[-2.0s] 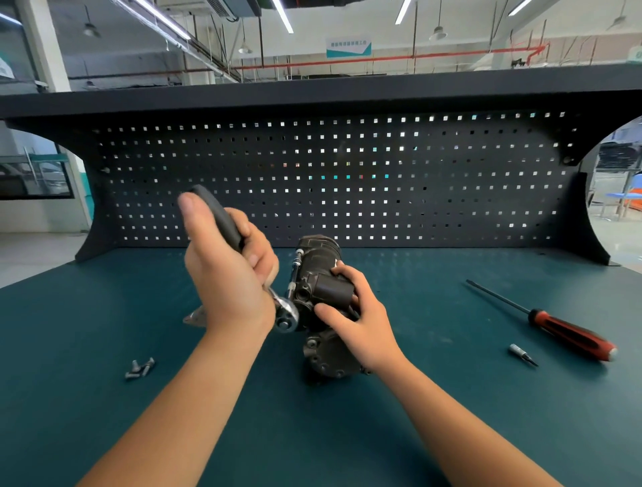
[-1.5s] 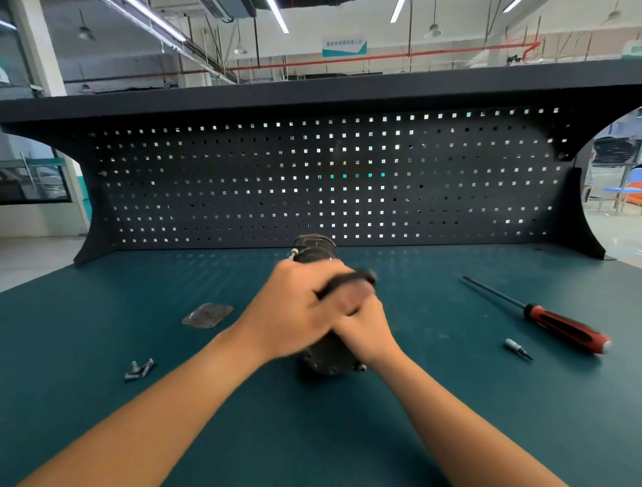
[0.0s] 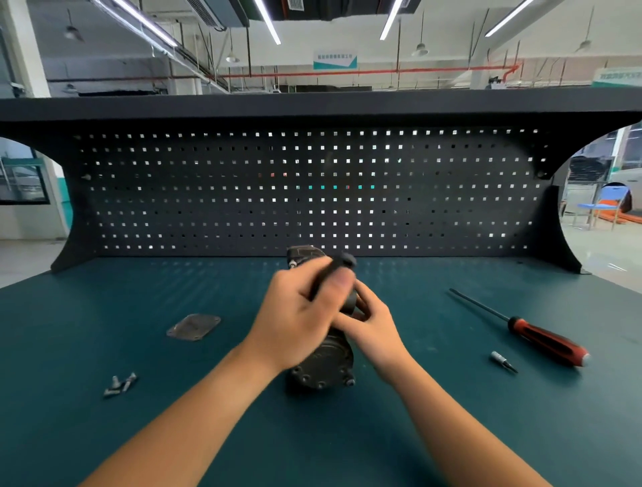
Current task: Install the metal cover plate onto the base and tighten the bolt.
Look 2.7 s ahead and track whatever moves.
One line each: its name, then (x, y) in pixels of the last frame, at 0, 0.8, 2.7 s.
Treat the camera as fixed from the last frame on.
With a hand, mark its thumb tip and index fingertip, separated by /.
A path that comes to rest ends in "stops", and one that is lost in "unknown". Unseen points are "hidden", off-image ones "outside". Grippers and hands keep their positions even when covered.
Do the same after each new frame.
black-handled ratchet wrench with extension: (321, 285) (306, 250) (371, 335)
black metal motor assembly: (326, 341) (312, 343) (307, 294)
left hand: (348, 272)/(340, 300) (291, 193)/(320, 230) (415, 348)/(373, 346)
right hand: (320, 316)/(326, 283) (297, 326)/(303, 309) (331, 283)/(340, 288)

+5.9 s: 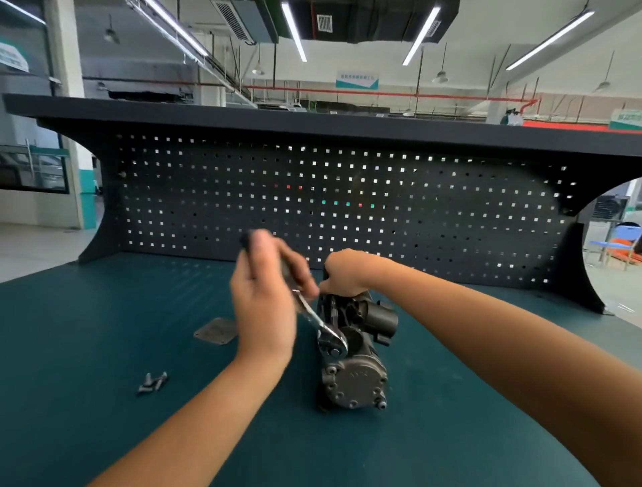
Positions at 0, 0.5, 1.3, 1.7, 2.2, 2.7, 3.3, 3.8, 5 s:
black-handled ratchet wrench with extension: (295, 293) (385, 289) (261, 319) (298, 314) (346, 317) (283, 304) (354, 310) (250, 337) (281, 318)
black metal motor assembly: (354, 329) (366, 390) (353, 337) (364, 335) (366, 337) (357, 335) (362, 353) (353, 336) (358, 335)
left hand: (260, 222)/(297, 258) (420, 262)/(404, 288) (339, 313)/(337, 328) (354, 315)/(355, 315) (354, 332)/(338, 348) (338, 306)/(348, 313) (363, 317)/(343, 336) (321, 296)/(341, 311) (332, 328)/(328, 346)
right hand: (319, 281)/(341, 287) (342, 266)/(339, 266) (366, 249)/(370, 272) (369, 290)/(355, 295) (328, 262)/(351, 276) (322, 284)/(336, 284) (328, 284)/(342, 286) (316, 276)/(338, 284) (377, 322)/(374, 314)

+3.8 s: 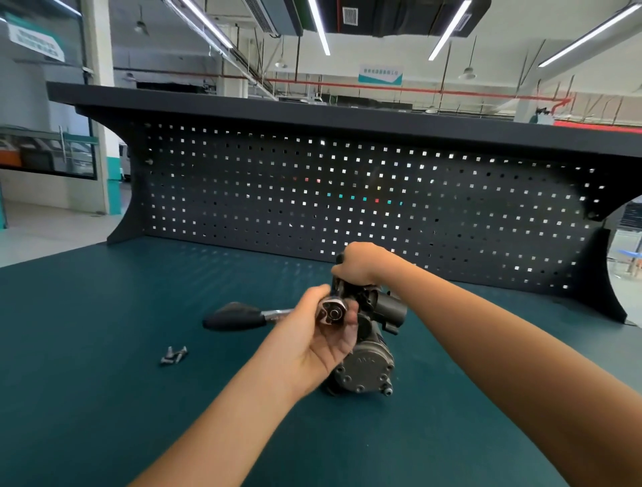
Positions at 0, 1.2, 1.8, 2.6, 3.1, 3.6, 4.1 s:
black-handled ratchet wrench with extension: (267, 316) (296, 301) (305, 305) (271, 319) (313, 277) (290, 332) (318, 277)
left hand: (336, 282)/(354, 297) (345, 314)/(340, 331) (351, 311)/(347, 332) (338, 298)/(360, 349) (372, 288)/(349, 312) (356, 295)/(383, 331) (374, 301)/(366, 329)
right hand: (331, 265)/(351, 274) (388, 312)/(386, 304) (413, 295)/(412, 297) (340, 269)/(350, 270) (337, 269)/(356, 272) (338, 270)/(357, 271) (390, 249)/(383, 268)

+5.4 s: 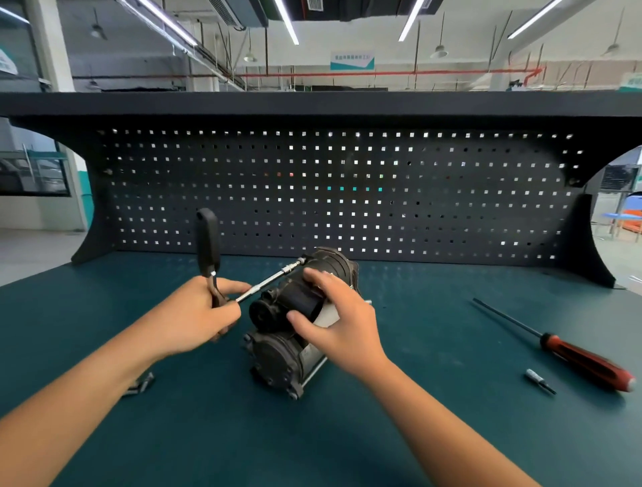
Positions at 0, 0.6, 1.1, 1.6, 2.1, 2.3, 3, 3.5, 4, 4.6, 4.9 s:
black-handled ratchet wrench with extension: (212, 278) (173, 278) (239, 300) (169, 283) (220, 295) (174, 298) (167, 273) (170, 271) (174, 260) (183, 298) (189, 260)
left hand: (231, 306)/(261, 290) (234, 303)/(235, 304) (236, 298)/(261, 309) (247, 300)/(254, 295) (250, 292)/(268, 277) (235, 292)/(238, 303) (241, 307)/(258, 292) (247, 313)/(259, 302) (248, 309)/(263, 291) (243, 284)/(236, 297) (251, 319)/(277, 288)
right hand: (288, 313)/(299, 269) (286, 331)/(326, 243) (288, 327)/(315, 257) (285, 330)/(315, 258) (286, 330)/(322, 254) (288, 329)/(327, 251) (286, 333)/(332, 253) stops

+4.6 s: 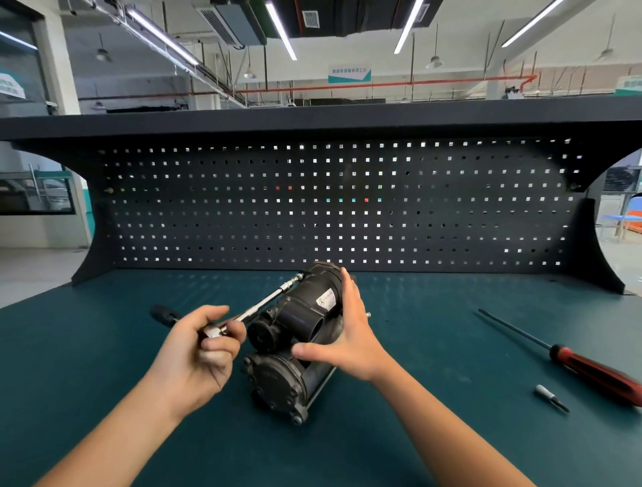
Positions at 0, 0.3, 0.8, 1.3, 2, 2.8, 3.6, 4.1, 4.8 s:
black-handled ratchet wrench with extension: (177, 321) (184, 280) (177, 273) (163, 287) (194, 289) (172, 284) (181, 268) (187, 272) (168, 298)
left hand: (238, 305)/(232, 317) (248, 339)/(274, 307) (209, 251)/(221, 253) (188, 267)/(194, 285) (219, 262)/(215, 301) (202, 269)/(203, 294) (206, 244)/(202, 283) (213, 249)/(209, 285) (195, 278)/(194, 295)
right hand: (285, 352)/(334, 265) (286, 353)/(333, 266) (285, 351)/(332, 265) (288, 356)/(335, 271) (293, 348)/(332, 265) (278, 345)/(346, 288) (288, 338)/(347, 286) (290, 336)/(348, 285) (336, 304)/(355, 278)

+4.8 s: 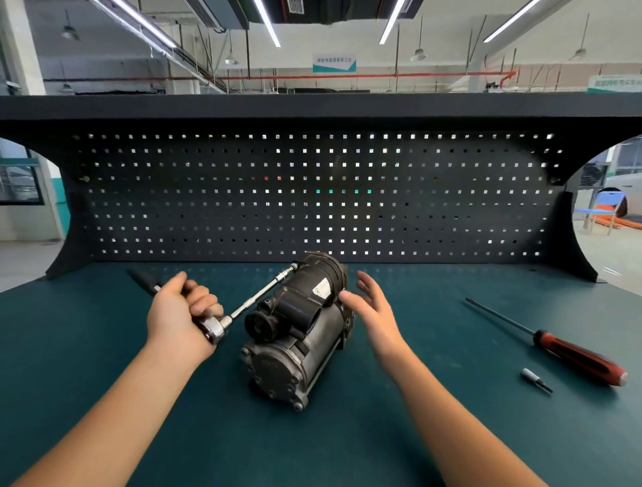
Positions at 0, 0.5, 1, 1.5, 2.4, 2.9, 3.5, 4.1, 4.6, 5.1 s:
black-handled ratchet wrench with extension: (159, 290) (160, 288) (156, 267) (199, 283) (150, 286) (253, 290) (158, 277) (161, 257) (235, 282) (198, 251)
left hand: (187, 270)/(188, 287) (190, 271)/(190, 285) (185, 248)/(187, 268) (225, 249)/(223, 286) (173, 266)/(178, 283) (276, 261)/(264, 285) (182, 259)/(194, 268) (187, 239)/(197, 253) (262, 258)/(253, 277) (221, 235)/(221, 252)
right hand: (332, 295)/(350, 269) (299, 324)/(330, 255) (313, 319)/(333, 276) (311, 318)/(346, 258) (305, 316)/(334, 262) (304, 317)/(318, 277) (306, 317)/(326, 271) (309, 319)/(327, 269) (310, 317)/(318, 275) (309, 317)/(318, 277)

